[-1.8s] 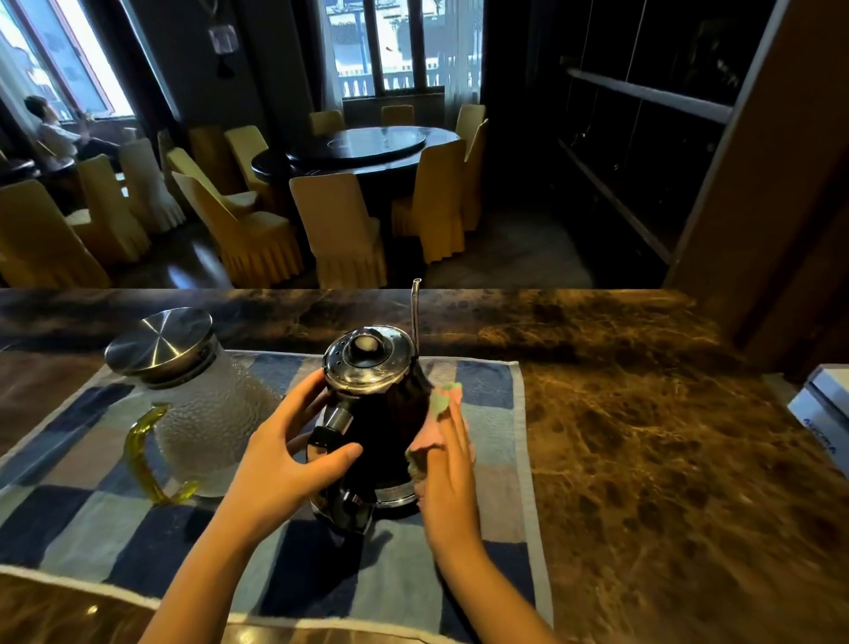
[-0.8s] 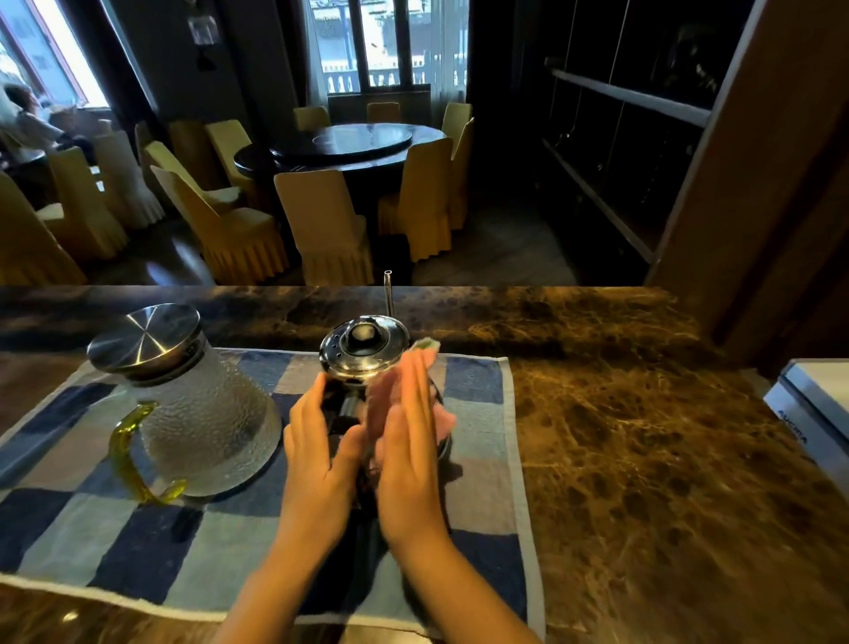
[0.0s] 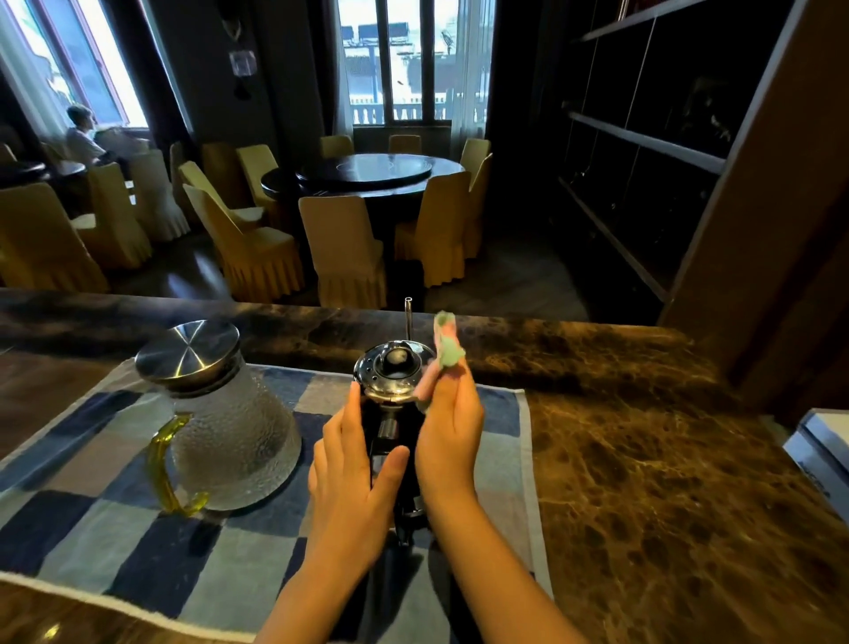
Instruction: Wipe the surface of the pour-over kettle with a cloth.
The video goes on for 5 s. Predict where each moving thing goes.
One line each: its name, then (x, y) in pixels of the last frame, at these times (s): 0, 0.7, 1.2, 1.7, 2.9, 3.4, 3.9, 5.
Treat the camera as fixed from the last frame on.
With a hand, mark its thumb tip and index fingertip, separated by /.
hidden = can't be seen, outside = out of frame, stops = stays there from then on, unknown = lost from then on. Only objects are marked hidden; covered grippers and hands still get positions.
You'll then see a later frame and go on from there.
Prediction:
black gooseneck pour-over kettle: (399, 425) (392, 421) (395, 425) (400, 423) (390, 395) (390, 395) (392, 446) (410, 453)
pink and green cleaning cloth: (442, 353) (395, 355) (401, 377) (452, 370) (315, 482) (290, 484) (272, 486) (327, 549)
left hand: (403, 452)/(359, 380) (399, 442)/(354, 377) (408, 447)/(353, 380) (406, 446)/(352, 383) (255, 395)/(328, 384) unknown
right hand: (445, 366)/(417, 355) (408, 348)/(387, 326) (420, 362)/(414, 333) (446, 378)/(428, 376) (288, 414)/(265, 415) (408, 473)/(389, 480) (455, 433)/(424, 480) (473, 436)/(474, 490)

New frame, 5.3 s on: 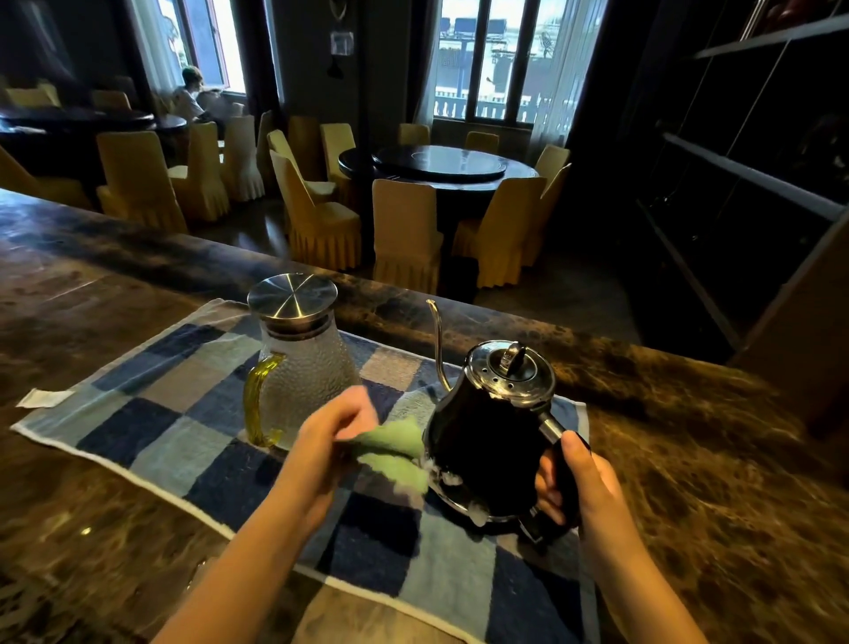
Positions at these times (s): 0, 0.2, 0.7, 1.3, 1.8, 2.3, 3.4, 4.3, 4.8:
black gooseneck pour-over kettle: (492, 434) (496, 434) (499, 429) (511, 417) (492, 423) (492, 427) (503, 423) (513, 426) (527, 427)
pink and green cleaning cloth: (385, 446) (451, 424) (467, 428) (473, 430) (462, 455) (450, 422) (495, 409) (459, 430) (443, 408)
left hand: (376, 409)/(372, 418) (437, 368)/(451, 407) (453, 382)/(468, 368) (457, 418)/(440, 388) (450, 451)/(418, 419) (454, 377)/(478, 370) (476, 371)/(480, 332) (447, 410)/(453, 379) (493, 339)/(519, 317)
right hand: (555, 432)/(540, 481) (557, 434)/(543, 480) (560, 435)/(542, 478) (519, 425)/(510, 489) (533, 431)/(525, 491) (562, 431)/(558, 489) (551, 428)/(553, 487) (616, 400)/(593, 444) (629, 398)/(597, 437)

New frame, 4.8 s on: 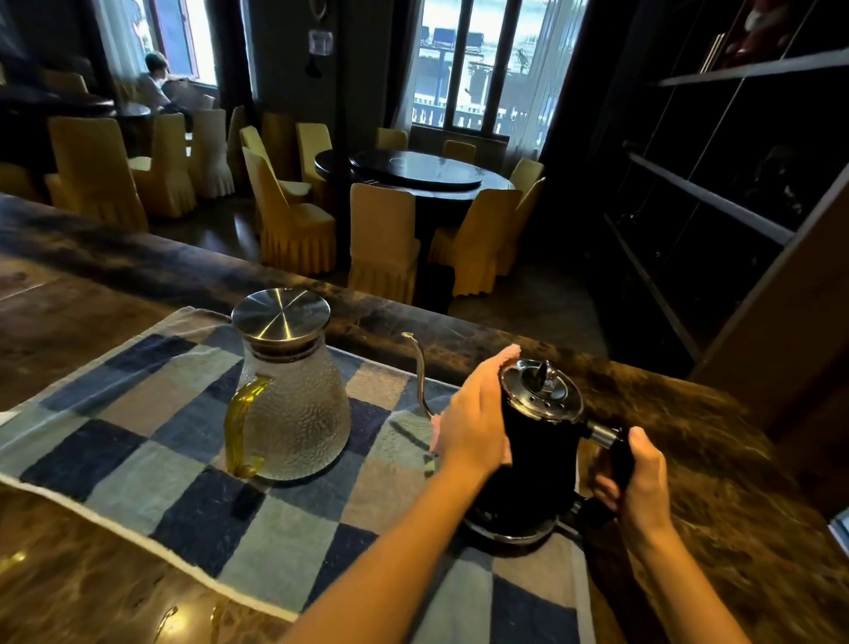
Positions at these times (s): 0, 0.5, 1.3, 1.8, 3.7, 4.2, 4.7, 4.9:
black gooseneck pour-over kettle: (525, 454) (512, 456) (516, 452) (518, 449) (509, 434) (525, 438) (547, 440) (547, 440)
pink and green cleaning cloth: (440, 436) (427, 462) (429, 408) (420, 378) hidden (508, 557) (531, 465) (529, 416)
left hand: (493, 364)/(519, 341) (409, 429)/(435, 425) (401, 376)/(428, 371) (380, 345)/(409, 341) unknown
right hand: (628, 426)/(593, 463) (623, 423)/(592, 466) (621, 427)/(585, 459) (621, 430)/(589, 465) (519, 464)/(488, 463) (525, 461)/(502, 476) (584, 448)/(560, 450) (613, 475)/(565, 475)

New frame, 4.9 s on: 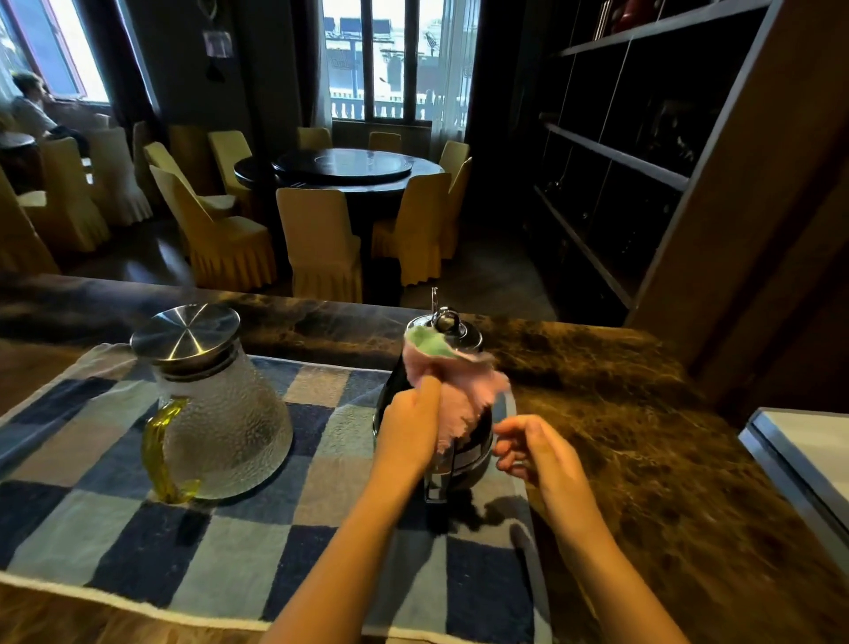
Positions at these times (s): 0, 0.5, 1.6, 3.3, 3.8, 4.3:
pink and green cleaning cloth: (452, 384) (413, 489) (400, 427) (505, 476) (585, 495) (621, 496)
left hand: (435, 377)/(444, 411) (416, 472)/(430, 499) (410, 445)/(402, 405) unknown
right hand: (526, 421)/(489, 430) (478, 419)/(441, 436) (462, 438)/(466, 454) (492, 478)/(494, 443) (585, 475)/(567, 459) (640, 427)/(630, 434)

